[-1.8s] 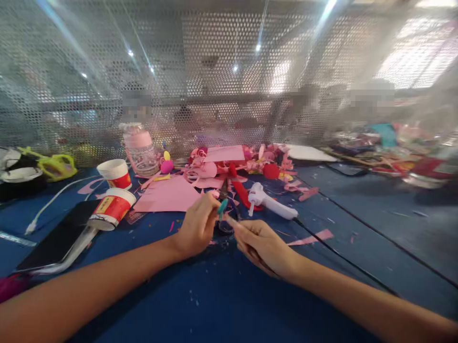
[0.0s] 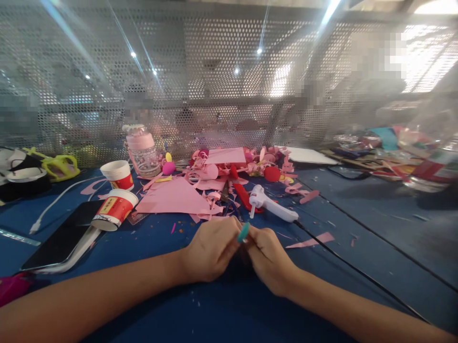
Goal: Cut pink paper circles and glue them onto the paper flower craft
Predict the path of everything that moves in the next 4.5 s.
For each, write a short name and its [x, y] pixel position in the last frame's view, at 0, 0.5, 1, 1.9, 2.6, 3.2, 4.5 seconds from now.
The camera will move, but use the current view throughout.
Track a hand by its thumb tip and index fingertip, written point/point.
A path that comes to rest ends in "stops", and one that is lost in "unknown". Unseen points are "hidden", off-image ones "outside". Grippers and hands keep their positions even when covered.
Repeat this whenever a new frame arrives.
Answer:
left hand: [241, 237]/[238, 249] [228, 201]/[229, 215] [250, 233]/[236, 221] [231, 216]/[244, 211] [225, 215]/[235, 217] [227, 216]/[238, 217] [229, 213]/[229, 207]
right hand: [236, 233]/[242, 250] [245, 214]/[244, 235] [236, 232]/[246, 242] [234, 218]/[241, 240] [231, 218]/[240, 247] [235, 220]/[244, 248] [233, 221]/[246, 251]

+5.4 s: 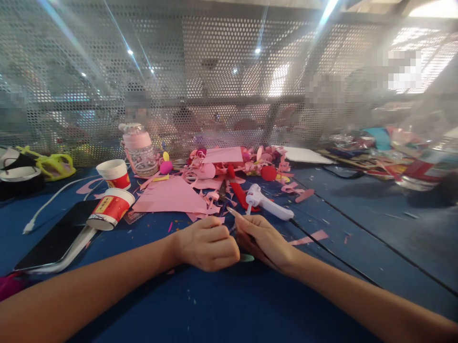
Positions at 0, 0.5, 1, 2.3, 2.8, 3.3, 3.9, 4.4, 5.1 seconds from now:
pink paper flower craft: [210, 204] [210, 204] [210, 204] [210, 204] [210, 204] [210, 204] [210, 204] [213, 197] [245, 196]
left hand: [237, 249]/[230, 256] [204, 190]/[204, 201] [231, 223]/[228, 225] [231, 221]/[230, 222] [218, 201]/[217, 211] [239, 242]/[231, 240] [213, 221]/[201, 222] [196, 206]/[199, 205] [234, 214]/[231, 225]
right hand: [234, 214]/[248, 240] [231, 216]/[243, 242] [242, 224]/[239, 230] [240, 219]/[247, 219] [235, 209]/[240, 227] [228, 219]/[244, 229] [264, 203]/[256, 220] [260, 201]/[254, 218] [240, 206]/[236, 201]

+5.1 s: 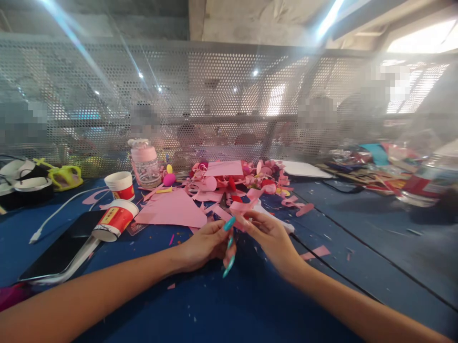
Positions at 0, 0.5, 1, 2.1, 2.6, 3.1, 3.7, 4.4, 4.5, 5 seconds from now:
pink paper flower craft: [243, 210] [239, 216] [233, 211] [238, 202] [234, 206] [234, 206] [234, 206] [235, 205] stops
left hand: [233, 227]/[231, 238] [246, 244]/[243, 249] [243, 237]/[239, 240] [227, 223]/[218, 198] [224, 216]/[212, 201] [222, 215]/[209, 202] [226, 217]/[210, 203] [223, 220]/[217, 207] [222, 220]/[217, 207] [227, 227]/[220, 202]
right hand: [239, 219]/[235, 214] [241, 219]/[244, 212] [238, 226]/[234, 216] [239, 220]/[233, 208] [235, 223]/[231, 209] [236, 223]/[235, 213] [235, 224]/[234, 214] [238, 224]/[238, 208] stops

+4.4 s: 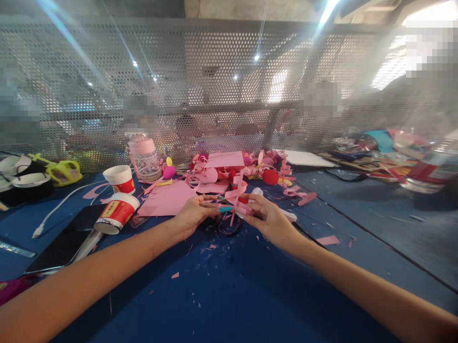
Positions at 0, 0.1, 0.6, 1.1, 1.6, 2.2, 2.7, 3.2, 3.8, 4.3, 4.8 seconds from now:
pink paper flower craft: [237, 195] [236, 195] [238, 193] [228, 201] [229, 202] [212, 191] [210, 187] stops
white hot glue gun: [259, 194] [259, 194] [259, 194] [259, 194] [259, 194] [259, 201] [266, 194] [265, 221] [262, 219] stops
left hand: [225, 211]/[218, 198] [224, 211]/[219, 198] [230, 217]/[221, 193] [238, 227]/[246, 219] [237, 229]/[240, 217] [231, 214]/[222, 207] [229, 209]/[222, 210] [228, 210]/[214, 201] [226, 211]/[219, 200] stops
right hand: [241, 215]/[240, 198] [240, 214]/[239, 199] [242, 211]/[240, 195] [233, 223]/[233, 206] [235, 216]/[234, 200] [270, 217]/[272, 205] [264, 199]/[269, 198] [261, 224]/[260, 223] [256, 222]/[258, 222] [257, 220]/[263, 225] [257, 221]/[261, 225]

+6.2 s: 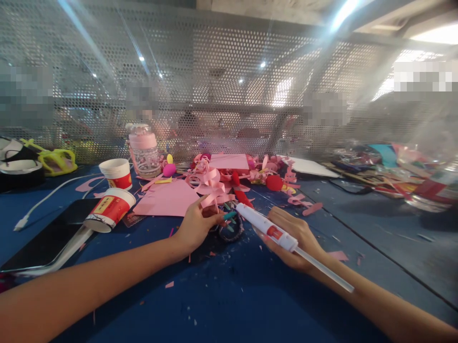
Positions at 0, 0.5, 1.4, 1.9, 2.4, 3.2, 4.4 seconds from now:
pink paper flower craft: [213, 191] [214, 191] [217, 194] [226, 200] [227, 200] [227, 200] [241, 211]
white hot glue gun: [268, 229] [270, 228] [267, 212] [263, 206] stops
left hand: [230, 215]/[222, 209] [229, 217]/[223, 208] [236, 220]/[228, 208] [241, 232]/[236, 222] [241, 233]/[235, 220] [241, 232]/[237, 221] [249, 250]/[242, 240]
right hand: [264, 231]/[268, 237] [264, 228]/[273, 237] [281, 210]/[275, 201] [263, 220]/[252, 211] [265, 217]/[255, 211] [259, 224]/[252, 213] [249, 231]/[252, 226]

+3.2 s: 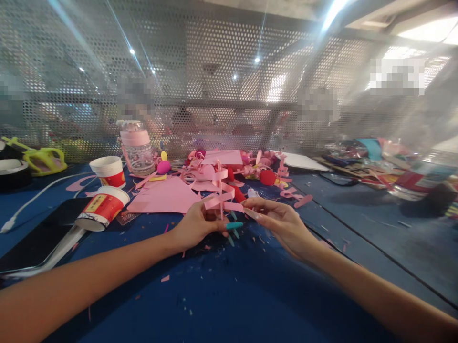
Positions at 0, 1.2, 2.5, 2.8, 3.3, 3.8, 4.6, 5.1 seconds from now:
pink paper flower craft: [220, 193] [235, 204] [220, 194] [220, 194] [225, 197] [233, 205] [226, 199] [235, 206]
left hand: [234, 224]/[231, 214] [242, 241]/[235, 232] [235, 225]/[228, 215] [235, 224]/[229, 215] [238, 232]/[233, 221] [239, 242]/[237, 231] [239, 234]/[232, 225] [240, 245]/[236, 236]
right hand: [251, 216]/[245, 205] [242, 223]/[245, 219] [293, 185]/[295, 229] [262, 198]/[267, 218] [250, 221]/[257, 230] [241, 226]/[251, 236] [270, 198]/[252, 192] [243, 221]/[251, 231]

